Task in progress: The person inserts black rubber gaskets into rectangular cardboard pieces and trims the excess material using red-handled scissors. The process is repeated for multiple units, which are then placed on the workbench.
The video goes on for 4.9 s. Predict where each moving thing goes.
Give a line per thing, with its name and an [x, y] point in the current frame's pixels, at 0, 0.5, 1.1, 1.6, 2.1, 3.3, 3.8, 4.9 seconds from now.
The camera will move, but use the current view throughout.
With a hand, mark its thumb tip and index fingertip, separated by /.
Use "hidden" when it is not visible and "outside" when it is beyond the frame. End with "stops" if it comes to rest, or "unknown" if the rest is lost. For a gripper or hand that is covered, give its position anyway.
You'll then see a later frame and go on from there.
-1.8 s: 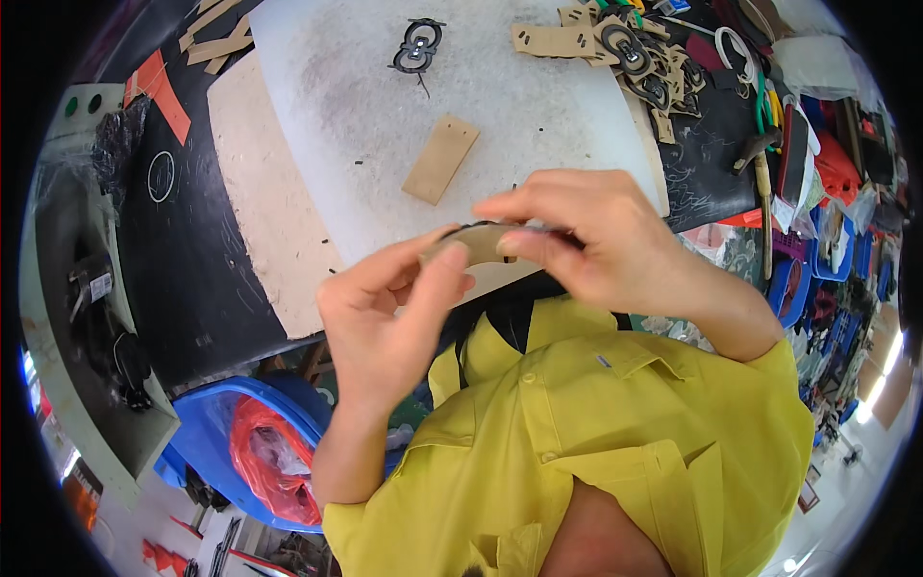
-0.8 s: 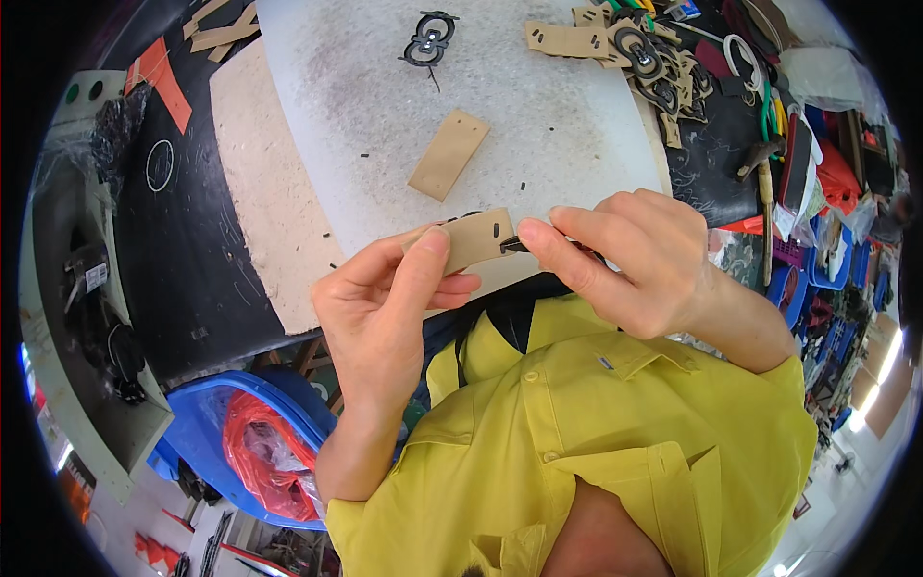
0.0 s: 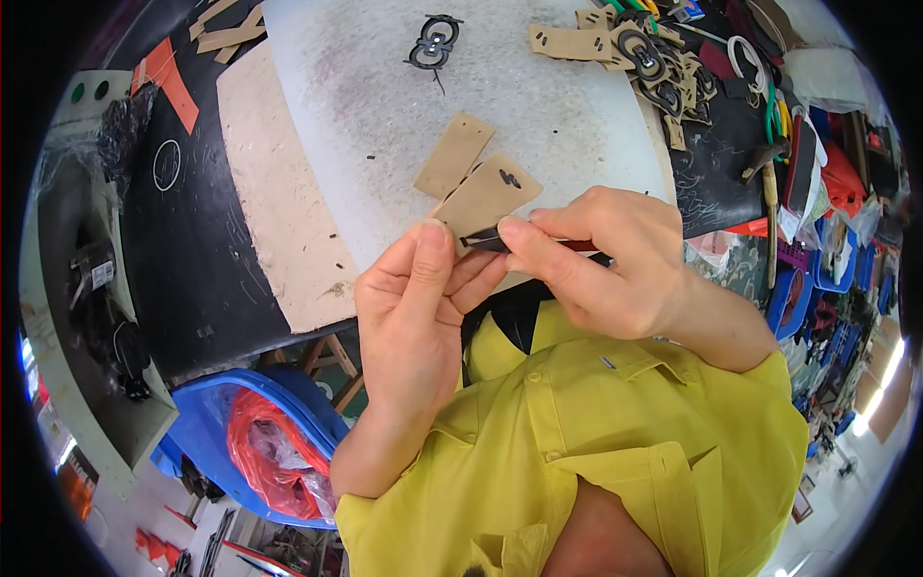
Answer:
red-handled scissors: [534, 242] [518, 248] [606, 173] [574, 272] [610, 176] [643, 150] [574, 269] [606, 209]
cardboard piece with black gasket attached: [483, 199] [498, 212] [513, 250] [511, 261] [511, 258] [581, 95] stops
black rubber gasket: [434, 42] [434, 42] [434, 42] [434, 42] [434, 42] [501, 161] [466, 268] [486, 237]
left hand: [422, 228]/[475, 208] [459, 249]/[451, 201] [453, 247]/[463, 220] [461, 252]/[479, 239] [505, 281]/[469, 225] [505, 150]/[504, 115] [474, 268]/[473, 243] [480, 232]/[455, 208]
right hand: [544, 255]/[529, 231] [529, 240]/[529, 245] [550, 190]/[522, 208] [516, 298]/[514, 228] [544, 220]/[517, 208] [566, 158]/[562, 134] [512, 274]/[519, 245] [537, 239]/[537, 223]

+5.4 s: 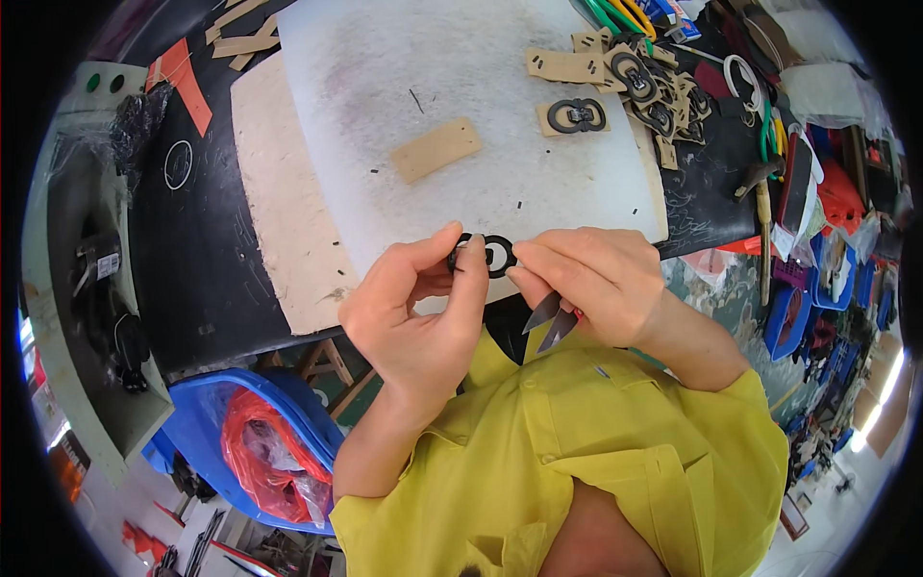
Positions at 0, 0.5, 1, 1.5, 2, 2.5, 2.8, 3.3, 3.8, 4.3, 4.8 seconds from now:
red-handled scissors: [560, 314] [633, 224] [603, 266] [624, 260] [597, 277] [590, 242] [585, 249] [594, 239] [575, 236] [559, 221] [552, 268]
rectangular cardboard piece: [436, 150] [438, 154] [503, 228] [521, 240] [517, 255] [504, 240] [501, 234] [489, 257] [505, 286] [485, 277] [499, 293]
black rubber gasket: [482, 255] [533, 202] [509, 272] [525, 270] [521, 273] [511, 253] [506, 246] [498, 230] hidden hidden hidden
left hand: [467, 248]/[451, 232] [410, 174]/[404, 146] [451, 246]/[462, 215] [480, 266]/[478, 218] [495, 272]/[500, 247] [504, 275]/[477, 204] [490, 265]/[458, 194] [492, 291]/[474, 228] [492, 280]/[496, 256] [479, 265]/[480, 255] [498, 277]/[496, 276]
right hand: [522, 283]/[522, 253] [564, 221]/[552, 201] [541, 274]/[525, 258] [544, 268]/[549, 250] [525, 280]/[549, 257] [525, 273]/[535, 266] [519, 262]/[530, 256] [525, 253]/[515, 220] [519, 247]/[517, 236] [553, 248]/[542, 198] [583, 264]/[558, 249]

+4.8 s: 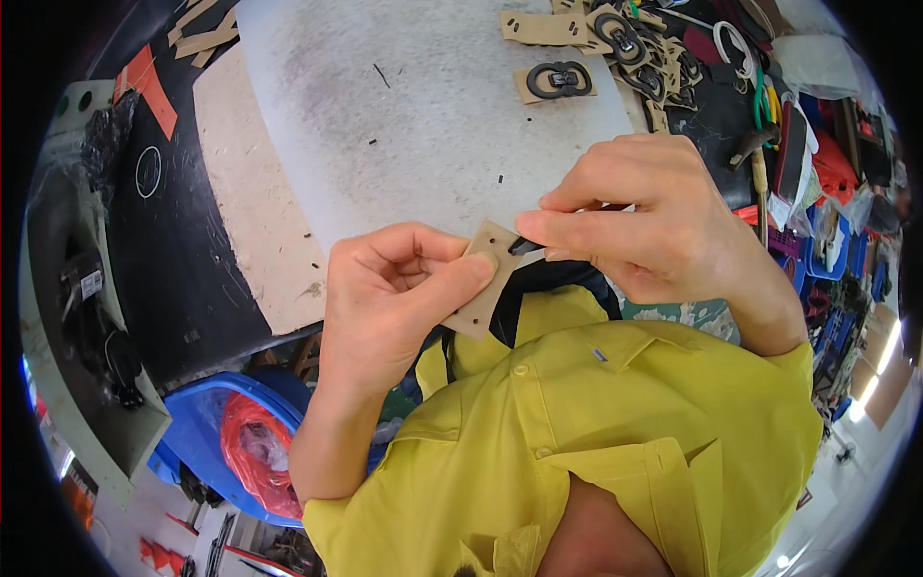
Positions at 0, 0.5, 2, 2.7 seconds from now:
red-handled scissors: [541, 247] [503, 274] [550, 217] [575, 190]
rectangular cardboard piece: [483, 277] [464, 241] [451, 209] [449, 191]
left hand: [481, 260]/[478, 258] [454, 227]/[452, 221] [417, 220]/[422, 206] [412, 219]/[417, 197]
right hand: [575, 240]/[546, 225] [529, 282]/[519, 260] [559, 231]/[542, 194] [553, 206]/[544, 177]

